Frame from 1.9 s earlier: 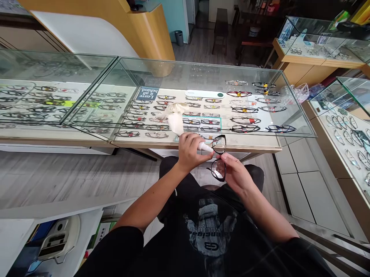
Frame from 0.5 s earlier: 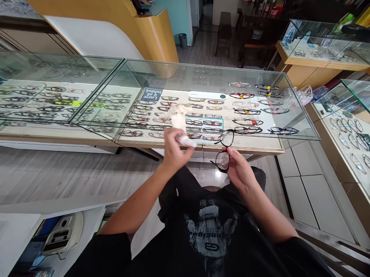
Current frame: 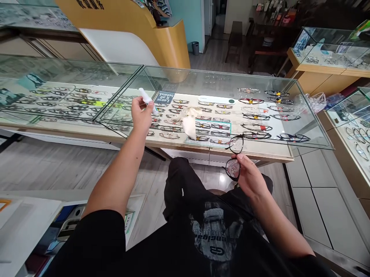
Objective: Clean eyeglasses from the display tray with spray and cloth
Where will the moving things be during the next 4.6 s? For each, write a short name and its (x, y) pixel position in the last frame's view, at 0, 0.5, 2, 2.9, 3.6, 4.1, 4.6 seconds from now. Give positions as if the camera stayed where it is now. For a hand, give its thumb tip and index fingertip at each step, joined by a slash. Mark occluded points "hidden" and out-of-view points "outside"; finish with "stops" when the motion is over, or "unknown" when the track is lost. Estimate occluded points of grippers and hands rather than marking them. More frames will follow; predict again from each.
black-framed eyeglasses: (235, 156) (240, 157) (238, 158) (242, 155) (239, 149) (241, 147) (235, 151)
cream cleaning cloth: (190, 122) (190, 122) (189, 124) (210, 147) (221, 146) (223, 151) (219, 154)
left hand: (155, 100)/(145, 101) (155, 105)/(149, 101) (180, 128)/(178, 117) (211, 140)/(205, 126) (223, 152)/(217, 147) (221, 151)/(222, 153) (219, 153)/(219, 157)
right hand: (237, 155)/(237, 159) (242, 156)/(242, 160) (241, 156)/(241, 161) (245, 154)/(242, 159) (241, 147)/(239, 151) (244, 146)/(243, 150) (237, 148)/(235, 151)

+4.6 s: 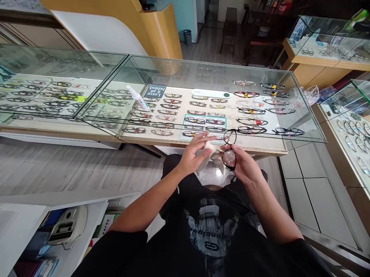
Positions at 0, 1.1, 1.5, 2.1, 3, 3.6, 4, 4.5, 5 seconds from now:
black-framed eyeglasses: (230, 148) (234, 148) (232, 148) (227, 153) (227, 153) (225, 153) (224, 153) stops
cream cleaning cloth: (213, 152) (203, 148) (205, 145) (210, 146) (214, 143) (220, 143) (226, 143) stops
left hand: (214, 151)/(213, 154) (204, 156)/(207, 134) (206, 150)/(206, 139) (219, 143)/(214, 142) (221, 146)/(214, 138) (220, 144)/(217, 146) (219, 142)/(218, 151) (224, 144)/(218, 147) (222, 141)/(220, 142)
right hand: (232, 145)/(230, 148) (236, 146)/(235, 151) (234, 147)/(233, 150) (227, 152)/(229, 156) (228, 152)/(226, 157) (226, 151)/(225, 158) (225, 151)/(222, 158) (220, 151)/(216, 157) (222, 151)/(219, 156)

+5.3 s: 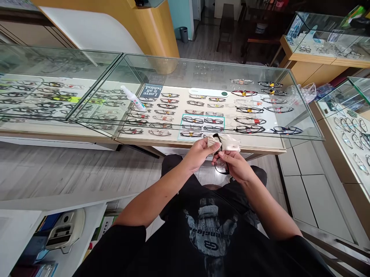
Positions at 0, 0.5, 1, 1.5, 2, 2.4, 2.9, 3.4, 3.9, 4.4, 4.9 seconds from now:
black-framed eyeglasses: (220, 153) (222, 152) (221, 153) (220, 152) (219, 152) (223, 150) (221, 152) (219, 154) (219, 154) (220, 152) (231, 146)
cream cleaning cloth: (224, 143) (225, 140) (224, 142) (225, 143) (226, 143) (226, 140) (226, 142) (225, 144) (224, 144) (222, 142) (211, 149)
left hand: (223, 144)/(218, 148) (219, 147)/(219, 145) (219, 136)/(218, 145) (221, 135)/(219, 144) (222, 137)/(217, 143) (220, 146)/(219, 143) (218, 137)/(218, 145) (217, 135)/(217, 146) (224, 145)/(217, 145) (217, 135)/(218, 142) (205, 143)/(209, 148)
right hand: (219, 152)/(215, 159) (223, 150)/(218, 156) (221, 151)/(216, 156) (220, 151)/(216, 155) (219, 151)/(215, 155) (222, 148)/(217, 155) (222, 150)/(217, 156) (219, 152)/(215, 156) (220, 151)/(215, 154) (222, 149)/(216, 154) (235, 146)/(230, 146)

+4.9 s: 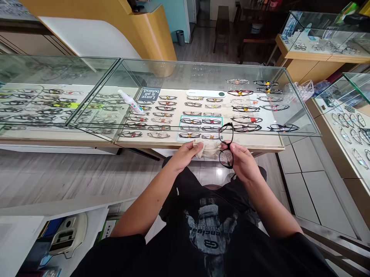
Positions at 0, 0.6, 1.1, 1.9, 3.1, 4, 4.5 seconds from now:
black-framed eyeglasses: (227, 145) (219, 144) (221, 143) (224, 139) (225, 140) (225, 138) (230, 134)
cream cleaning cloth: (208, 148) (214, 154) (218, 155) (219, 151) (218, 154) (219, 151) (222, 150)
left hand: (202, 143)/(206, 148) (217, 149)/(214, 160) (222, 156)/(222, 152) (225, 151)/(224, 144) (223, 144)/(223, 147) (221, 139)/(222, 138) (229, 150)/(227, 139)
right hand: (231, 145)/(226, 145) (221, 145)/(217, 147) (223, 143)/(220, 147) (225, 140)/(225, 143) (225, 143)/(223, 145) (225, 140)/(224, 143) (230, 134)/(229, 138)

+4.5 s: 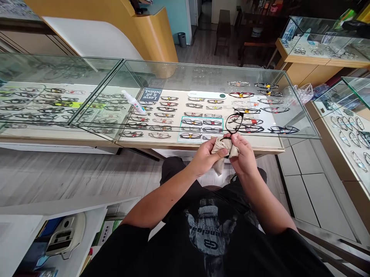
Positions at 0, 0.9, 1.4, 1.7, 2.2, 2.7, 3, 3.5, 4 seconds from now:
black-framed eyeglasses: (232, 135) (230, 137) (227, 137) (225, 138) (224, 136) (233, 134) (233, 134) (227, 137) (232, 135)
cream cleaning cloth: (224, 151) (222, 153) (218, 151) (217, 152) (217, 147) (224, 147) (223, 149) (218, 151) (224, 150)
left hand: (231, 151)/(229, 139) (220, 143)/(223, 147) (222, 139)/(222, 140) (222, 140)/(222, 139) (227, 144)/(223, 145) (230, 151)/(228, 148) (224, 144)/(226, 146) (226, 142)/(225, 146) (229, 153)/(229, 149)
right hand: (232, 135)/(231, 139) (233, 137)/(232, 141) (228, 139)/(227, 143) (225, 139)/(225, 143) (225, 137)/(225, 142) (234, 133)/(231, 135) (234, 134)/(231, 136) (228, 138)/(228, 143) (234, 135)/(233, 140)

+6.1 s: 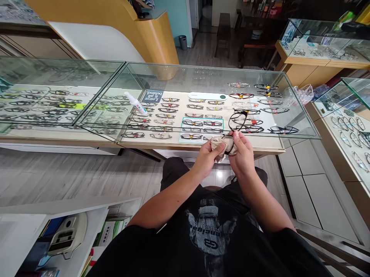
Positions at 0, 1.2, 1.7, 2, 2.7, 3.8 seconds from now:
black-framed eyeglasses: (234, 132) (231, 136) (225, 139) (225, 139) (237, 134) (243, 137)
cream cleaning cloth: (222, 146) (221, 151) (215, 152) (217, 151) (211, 151) (209, 148)
left hand: (226, 144)/(225, 142) (222, 146)/(223, 144) (222, 142)/(221, 145) (224, 144)/(223, 146) (210, 140)/(209, 138) (213, 135)/(214, 131)
right hand: (235, 131)/(233, 135) (233, 135)/(232, 141) (224, 141)/(225, 145) (225, 139)/(226, 143) (239, 132)/(235, 137) (247, 139)/(244, 138)

